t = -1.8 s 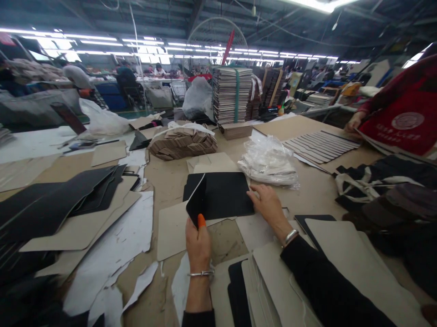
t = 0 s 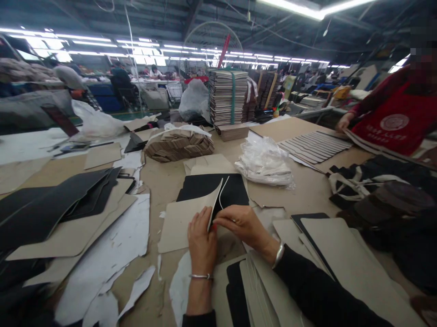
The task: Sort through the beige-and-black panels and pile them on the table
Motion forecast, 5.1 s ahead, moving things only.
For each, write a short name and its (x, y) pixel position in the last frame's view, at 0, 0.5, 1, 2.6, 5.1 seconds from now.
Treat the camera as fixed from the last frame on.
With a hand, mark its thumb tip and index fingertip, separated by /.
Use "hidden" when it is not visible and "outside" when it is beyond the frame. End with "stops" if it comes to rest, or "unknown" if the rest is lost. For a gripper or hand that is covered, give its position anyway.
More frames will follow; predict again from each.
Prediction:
small stack of beige-and-black panels: (205, 207) (170, 210) (177, 204) (180, 203) (189, 202)
beige-and-black panel: (221, 195) (170, 210) (177, 204) hidden hidden
left hand: (212, 226)/(211, 209) (180, 219)/(190, 229) (186, 217)/(191, 220) (190, 217)/(193, 222) (191, 224)/(190, 223)
right hand: (215, 220)/(214, 221) (248, 211)/(243, 193) (245, 203)/(241, 200) (237, 192)/(237, 193) (195, 225)/(194, 221)

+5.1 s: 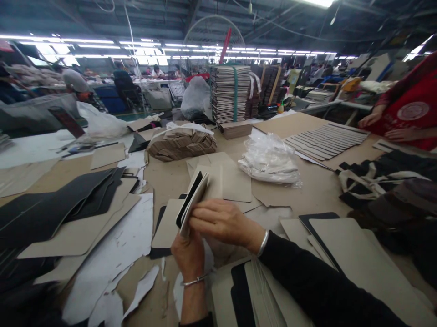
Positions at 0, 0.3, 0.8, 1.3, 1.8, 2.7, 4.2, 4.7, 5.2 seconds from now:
small stack of beige-and-black panels: (192, 202) (163, 204) (151, 210) (196, 200) (136, 221) (134, 225) (138, 227) (160, 214) (168, 220)
beige-and-black panel: hidden (212, 214) (212, 214) (212, 214) (212, 214) (224, 198) (212, 191) (160, 210) (168, 216)
beige-and-black panel: (229, 182) (229, 182) (211, 180) (203, 193) hidden hidden hidden hidden hidden
left hand: (194, 224)/(193, 223) (178, 223)/(175, 226) (170, 228)/(172, 238) (203, 223)/(199, 217) (160, 230)/(170, 252) (157, 232)/(169, 253) (150, 237)/(162, 246) (151, 236)/(157, 226) (152, 239)/(156, 225)
right hand: (197, 226)/(196, 222) (223, 202)/(229, 176) (228, 198)/(222, 198) (204, 212)/(204, 213) (216, 227)/(210, 199) (211, 217)/(197, 212) (224, 200)/(223, 196) (188, 241)/(174, 241) (192, 244)/(174, 245)

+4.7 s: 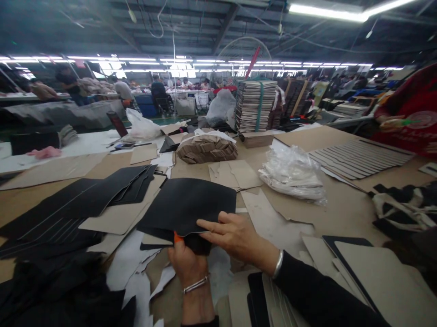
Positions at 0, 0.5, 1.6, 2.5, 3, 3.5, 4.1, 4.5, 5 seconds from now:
small stack of beige-and-black panels: (189, 209) (194, 215) (191, 217) (189, 220) (186, 216) (179, 222) (169, 230) (169, 232) (165, 235)
bunch of small beige card pieces: (234, 174) (234, 174) (234, 174) (234, 174) (234, 174) (234, 174) (224, 175) (224, 163) (225, 162)
beige-and-black panel: (189, 205) (194, 212) (191, 215) (189, 220) (185, 216) (179, 222) (170, 230) (168, 233) (163, 238)
left hand: (180, 228)/(184, 219) (178, 231)/(183, 219) (182, 232)/(185, 222) (174, 233)/(175, 220) (181, 228)/(175, 215) (170, 236)/(169, 222) (156, 244)/(156, 229) (156, 249)/(153, 232) (150, 252)/(151, 234)
right hand: (212, 237)/(200, 235) (215, 241)/(199, 239) (211, 258)/(202, 255) unknown

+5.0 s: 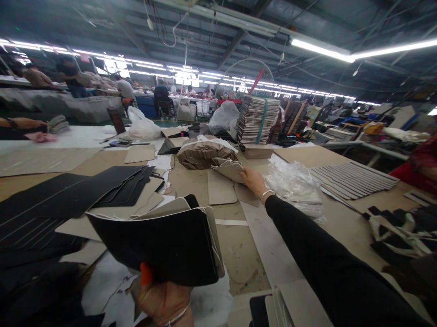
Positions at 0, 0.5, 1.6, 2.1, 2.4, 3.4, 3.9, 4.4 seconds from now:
small stack of beige-and-black panels: (160, 245) (157, 248) (157, 246) (153, 222) (186, 295) hidden hidden hidden
bunch of small beige card pieces: (229, 171) (230, 171) (227, 186) (233, 184) stops
beige-and-black panel: (157, 249) (154, 254) (153, 252) (150, 222) (186, 295) hidden hidden hidden
left hand: (141, 265)/(144, 243) (147, 265)/(146, 241) (148, 263)/(150, 240) (146, 249)/(153, 227) outside/(158, 305) unknown
right hand: (240, 172)/(241, 172) (242, 171)/(241, 170) (238, 175)/(236, 181) unknown

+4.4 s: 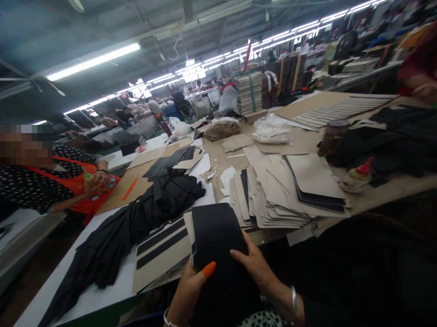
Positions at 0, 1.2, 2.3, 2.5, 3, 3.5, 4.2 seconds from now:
small stack of beige-and-black panels: (220, 250) (211, 271) (223, 212) (221, 213) (248, 228) (260, 267) (246, 234)
beige-and-black panel: (220, 250) (210, 271) (223, 211) (221, 211) hidden hidden hidden
left hand: (216, 264)/(211, 246) (197, 267)/(191, 252) (218, 204)/(217, 203) (215, 204)/(217, 202) (207, 231)/(209, 223) (221, 264)/(222, 251) (218, 231)/(216, 220)
right hand: (233, 252)/(235, 228) (287, 236)/(288, 213) (236, 220)/(221, 212) (245, 220)/(232, 212) (273, 219)/(274, 212) (283, 246)/(280, 234) (276, 222)/(272, 208)

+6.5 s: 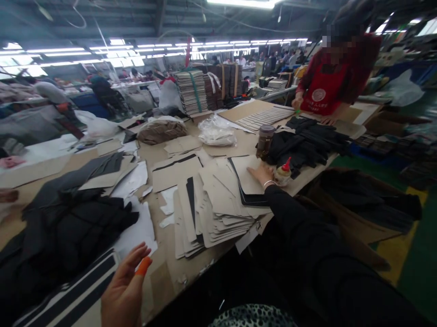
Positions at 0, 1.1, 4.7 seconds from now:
large pile of beige-and-black panels: (222, 195) (225, 205) (172, 162)
left hand: (148, 259)/(145, 249) (157, 277)/(173, 267) unknown
right hand: (248, 169)/(262, 163) (230, 180)/(247, 180) (183, 171)/(195, 169)

